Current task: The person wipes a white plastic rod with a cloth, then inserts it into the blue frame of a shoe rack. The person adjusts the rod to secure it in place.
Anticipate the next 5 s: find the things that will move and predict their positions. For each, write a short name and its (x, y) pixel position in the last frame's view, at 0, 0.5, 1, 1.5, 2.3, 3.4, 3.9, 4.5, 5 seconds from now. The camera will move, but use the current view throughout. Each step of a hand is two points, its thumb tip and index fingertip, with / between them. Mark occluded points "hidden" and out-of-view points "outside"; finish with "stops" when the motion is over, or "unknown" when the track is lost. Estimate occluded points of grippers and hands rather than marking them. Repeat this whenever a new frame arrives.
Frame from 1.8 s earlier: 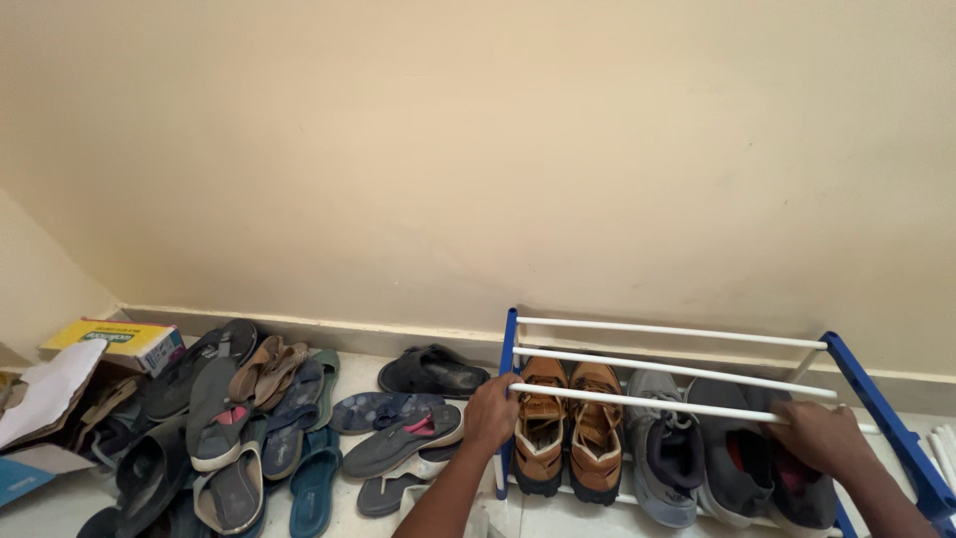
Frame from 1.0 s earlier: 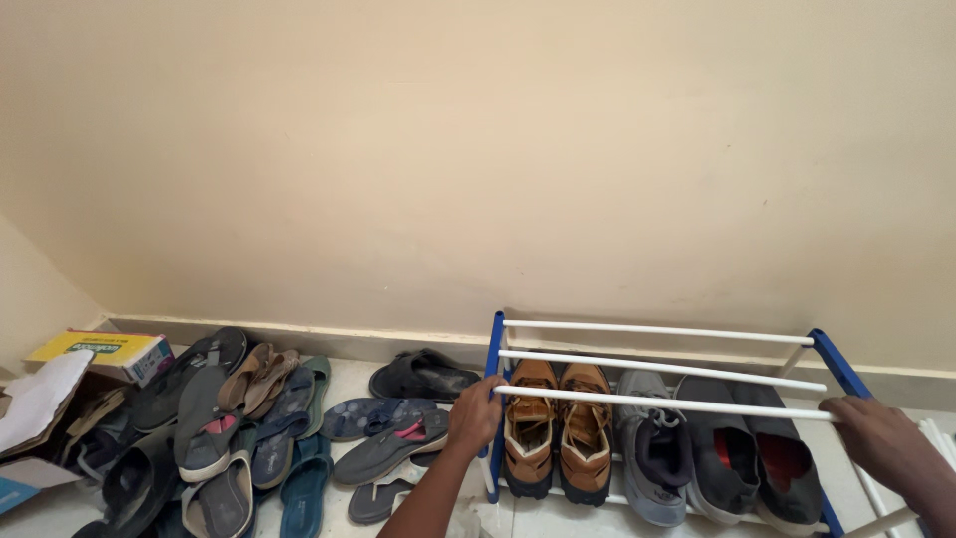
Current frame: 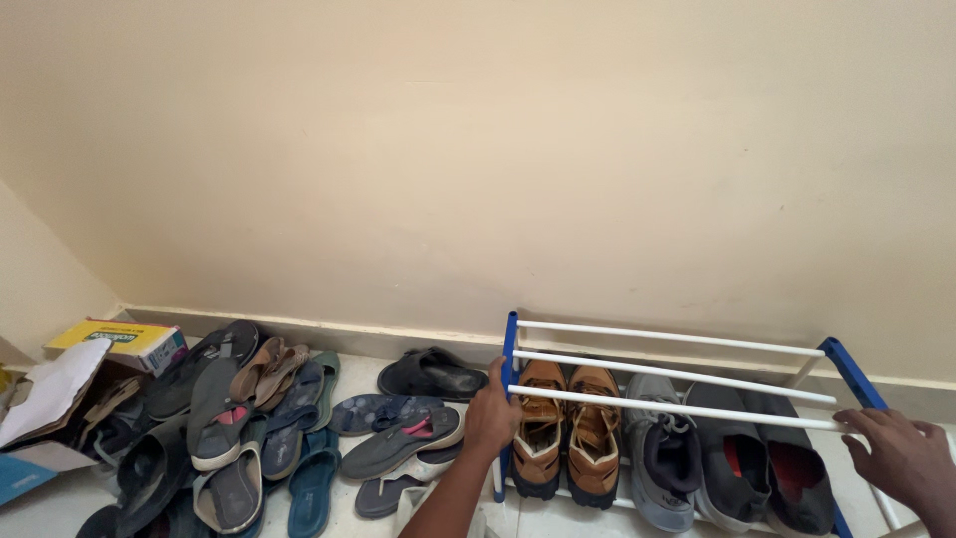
right hand: (848, 443)/(843, 423) (585, 410)/(583, 377) (534, 400)/(535, 390) (529, 394)/(529, 394) (530, 397)/(533, 384) (522, 398)/(525, 387) (534, 395)/(534, 389) (527, 387)/(533, 397) (525, 396)/(529, 386)

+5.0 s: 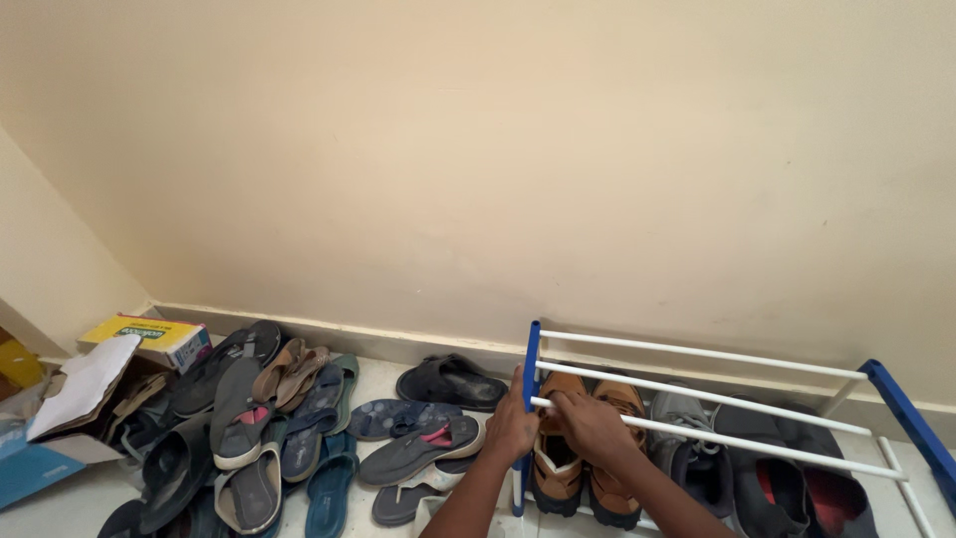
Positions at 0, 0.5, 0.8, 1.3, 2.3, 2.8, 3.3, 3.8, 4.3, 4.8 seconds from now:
right hand: (551, 413)/(556, 403) (558, 408)/(557, 403) (552, 406)/(558, 414) (569, 422)/(561, 399) (562, 417)/(555, 398) (561, 416)/(557, 404) (553, 409)/(559, 407) (563, 416)/(558, 403) (552, 405)/(558, 409) (570, 419)/(572, 401)

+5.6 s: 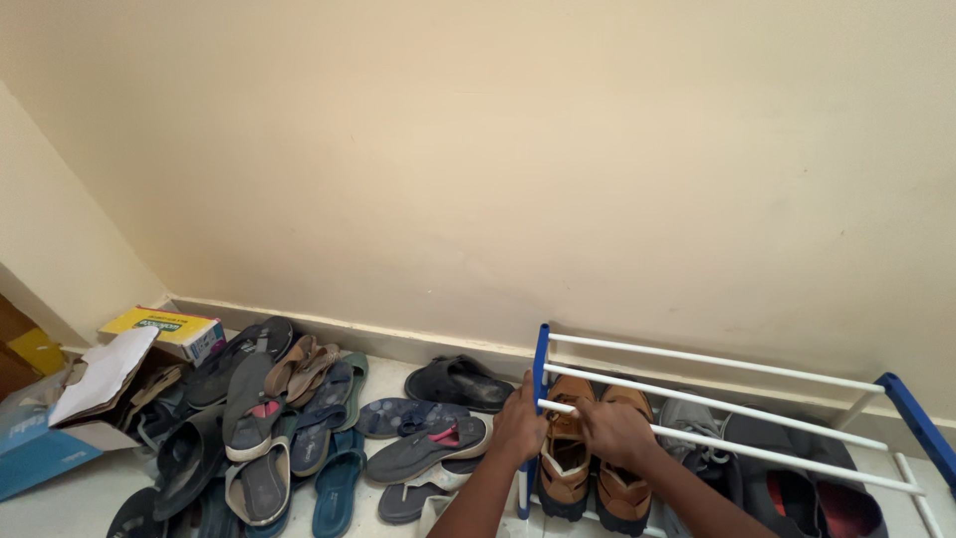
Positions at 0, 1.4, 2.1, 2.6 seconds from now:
right hand: (579, 417)/(587, 420) (699, 409)/(712, 374) (894, 454)/(947, 446) outside

